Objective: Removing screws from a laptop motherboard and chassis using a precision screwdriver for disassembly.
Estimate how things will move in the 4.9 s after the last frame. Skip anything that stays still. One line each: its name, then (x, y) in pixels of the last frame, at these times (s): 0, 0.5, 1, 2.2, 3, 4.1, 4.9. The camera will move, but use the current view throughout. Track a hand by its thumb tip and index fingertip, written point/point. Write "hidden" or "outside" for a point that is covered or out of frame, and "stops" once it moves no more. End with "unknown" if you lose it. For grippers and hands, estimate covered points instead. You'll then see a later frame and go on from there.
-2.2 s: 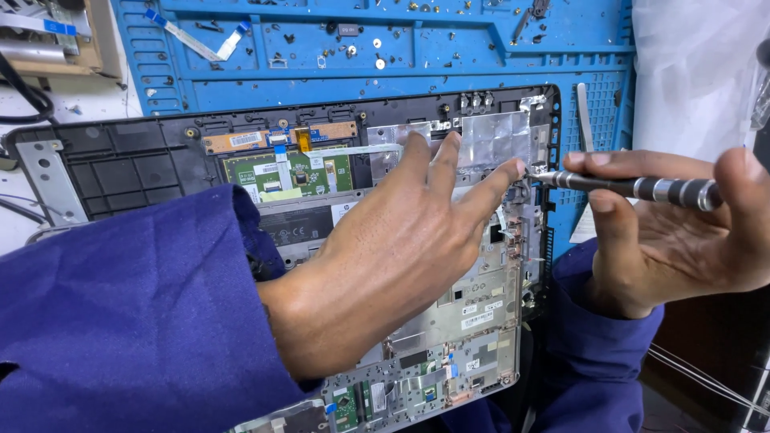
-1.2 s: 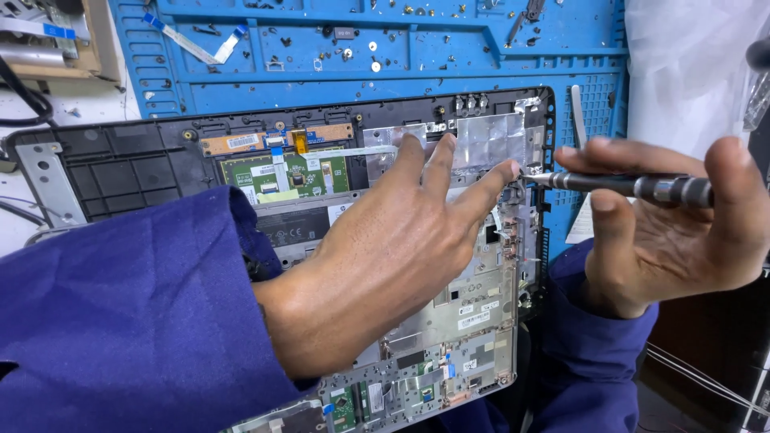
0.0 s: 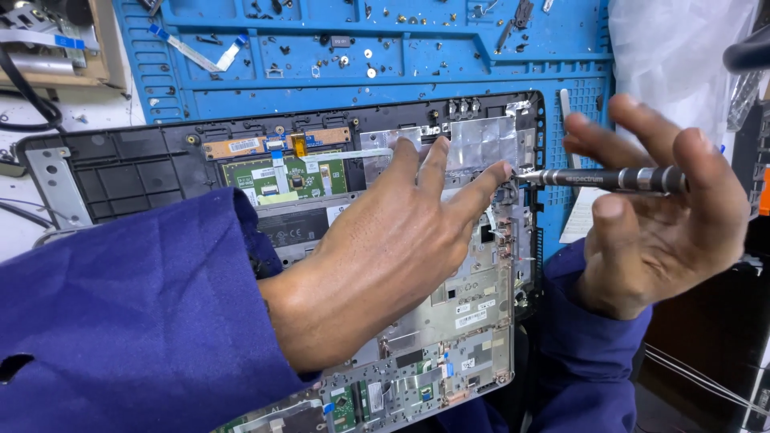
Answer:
black and silver precision screwdriver: (602, 179) (605, 188) (597, 186) (680, 241) (335, 31) outside outside
left hand: (419, 260)/(449, 219) (418, 257)/(449, 215) (415, 260)/(455, 213) (302, 245)/(304, 192) (118, 46)/(146, 85) (122, 48)/(142, 73) (116, 46)/(142, 101)
right hand: (608, 195)/(695, 141) (593, 207)/(741, 121) (600, 193)/(692, 147) (690, 260)/(683, 280) (358, 49)/(327, 6) outside outside

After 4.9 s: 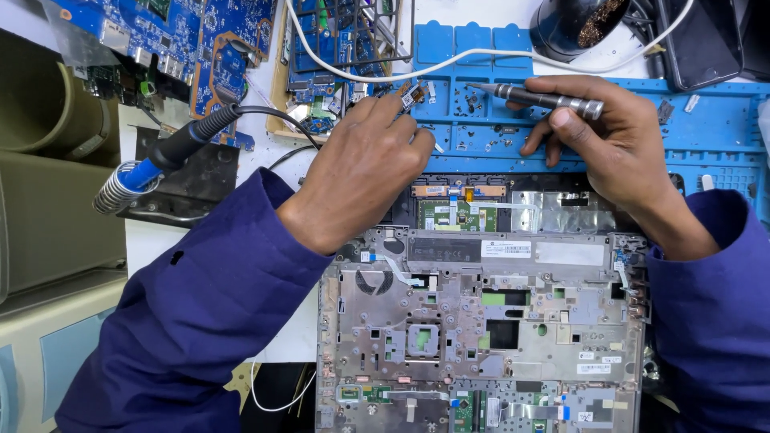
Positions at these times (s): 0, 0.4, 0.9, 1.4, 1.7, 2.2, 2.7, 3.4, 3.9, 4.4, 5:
black and silver precision screwdriver: (537, 97) (561, 92) (584, 148) (583, 145) (584, 149) (589, 159) (604, 147) (599, 150) (608, 148) outside outside
tiny screw: hidden hidden (477, 167) (477, 160) (473, 161) (481, 160) (486, 152) (488, 157) (485, 162) (693, 183) hidden
left hand: (392, 136)/(398, 165) (394, 140)/(399, 165) (474, 176)/(475, 160) (465, 164)/(469, 163) (464, 164)/(462, 165) (472, 164)/(467, 161) (477, 161)/(483, 142) (478, 164)/(478, 156) (478, 171)/(489, 120) (515, 319)/(537, 240) (516, 356)/(559, 279)
right hand: (548, 114)/(529, 84) (587, 103)/(557, 79) (628, 156)/(585, 132) (622, 155)/(581, 131) (609, 162)/(579, 135) (577, 177)/(583, 144) (603, 156)/(606, 134) (600, 162)/(598, 132) (619, 171)/(607, 130) outside outside

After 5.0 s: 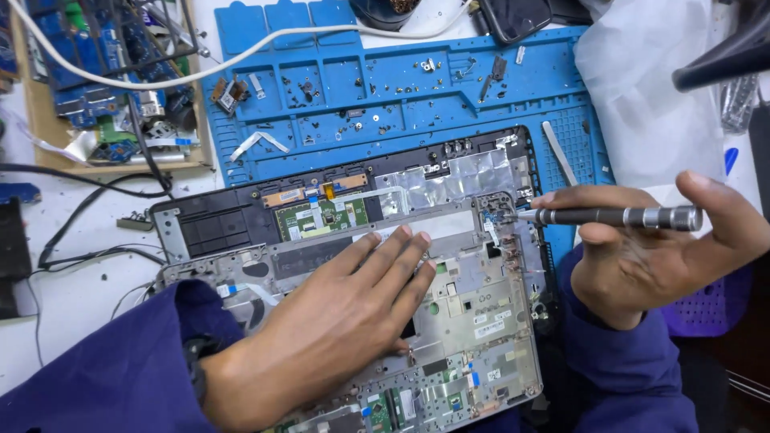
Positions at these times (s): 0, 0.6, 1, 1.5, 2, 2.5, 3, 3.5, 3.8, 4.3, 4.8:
black and silver precision screwdriver: (609, 216) (558, 187) (543, 190) (539, 192) (574, 217) (549, 204) (539, 203) (547, 223) (548, 220) (632, 231) (385, 247)
left hand: (410, 351)/(430, 263) (410, 312)/(428, 253) (406, 305)/(425, 252) (403, 300)/(422, 250) (406, 315)/(422, 254) (405, 316)/(422, 256) (406, 322)/(423, 259) (406, 329)/(424, 262) (404, 331)/(424, 262) (393, 305)/(413, 251) (402, 331)/(396, 267)
right hand: (595, 234)/(677, 185) (546, 215)/(606, 161) (534, 225)/(574, 166) (529, 221)/(572, 170) (566, 244)/(606, 204) (541, 227)/(611, 179) (534, 238)/(585, 180) (533, 244)/(526, 188) (528, 252)/(521, 188) (695, 227)/(654, 219) (411, 280)/(366, 206)

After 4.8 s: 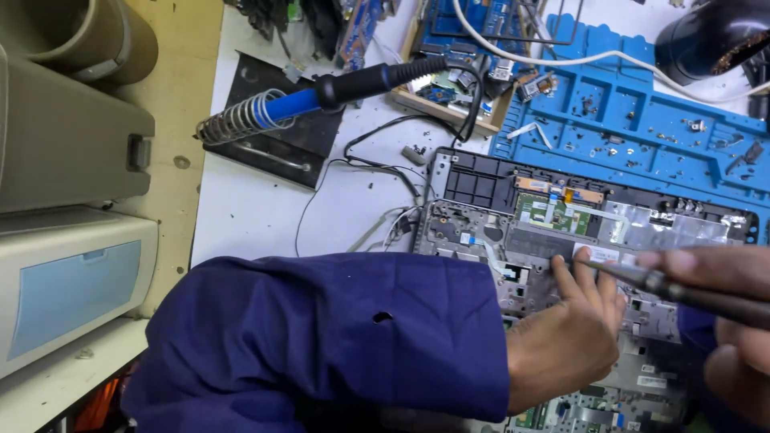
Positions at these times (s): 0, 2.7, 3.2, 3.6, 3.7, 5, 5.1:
black and silver precision screwdriver: (686, 295) hidden hidden hidden outside (679, 303) (673, 297)
silver laptop chassis frame: (547, 331) (684, 390) (683, 383) (618, 311) (618, 304) (631, 285) (632, 285)
left hand: (612, 368)/(628, 311) (524, 230)/(517, 241) (536, 279)/(543, 251) (515, 266)/(524, 235) (512, 264)/(519, 233) (522, 235)/(513, 246) (525, 238)/(515, 245)

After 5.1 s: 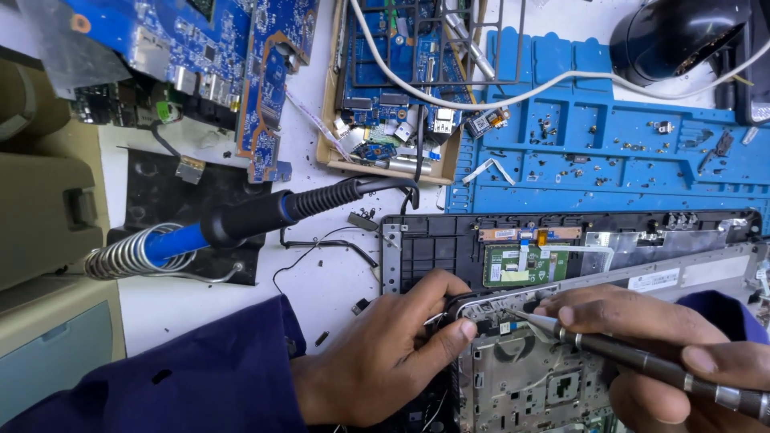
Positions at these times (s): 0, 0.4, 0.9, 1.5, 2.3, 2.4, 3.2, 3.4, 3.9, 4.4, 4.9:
black and silver precision screwdriver: (644, 360) (643, 369) (666, 385) (767, 219) (697, 175) (689, 170) (547, 136) (552, 133) (591, 176) (644, 236) (722, 324)
silver laptop chassis frame: (596, 370) (592, 376) (569, 386) (590, 423) (596, 421) (595, 422) (586, 421) (585, 428) (578, 417) (585, 416) (592, 417)
left hand: (473, 324)/(468, 316) (472, 336)/(480, 294) (452, 341)/(482, 280) (463, 355)/(472, 321) (466, 342)/(472, 329) (466, 342)/(471, 329) (461, 340)/(470, 325) (460, 341)/(471, 324) (457, 338)/(465, 320) (462, 337)/(468, 321) (468, 336)/(476, 320)
right hand: (679, 340)/(580, 316) (671, 349)/(569, 324) (720, 383)/(617, 338) outside (715, 197)/(673, 131) (709, 191)/(663, 130) (548, 139)/(561, 128) (557, 132)/(570, 112) (562, 129)/(545, 103) (546, 136)/(537, 128) (672, 321)/(649, 327)

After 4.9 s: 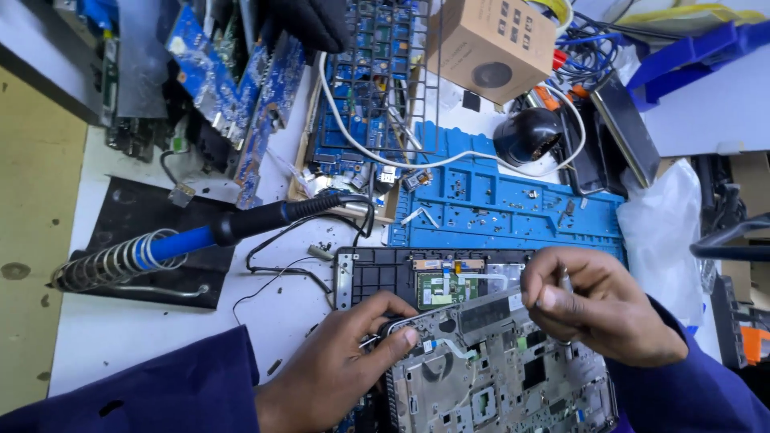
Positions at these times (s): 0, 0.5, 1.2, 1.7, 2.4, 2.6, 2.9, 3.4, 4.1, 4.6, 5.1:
black and silver precision screwdriver: (565, 289) (562, 322) (440, 340) (430, 330) (430, 334) hidden hidden hidden (512, 327) (514, 342) (499, 348)
silver laptop chassis frame: (505, 382) (493, 382) (471, 380) (467, 380) (467, 379) (465, 380) (463, 379) (463, 381) (462, 376) (461, 371) (458, 368)
left hand: (412, 329)/(417, 325) (405, 343)/(415, 321) (391, 340)/(407, 312) (389, 338)/(405, 304) (389, 339)/(404, 310) (389, 338)/(404, 312) (388, 338)/(403, 307) (389, 340)/(403, 309) (385, 338)/(388, 309) (386, 334)/(392, 318) (388, 332)/(394, 315)
right hand: (540, 291)/(530, 301) (517, 336)/(529, 328) (419, 336)/(400, 329) (401, 332)/(388, 320) (399, 331)/(382, 315) (397, 329)/(388, 313) (395, 329)/(388, 316) (400, 319)/(390, 318) (510, 358)/(511, 316) (502, 364)/(492, 337) (477, 359)/(469, 330)

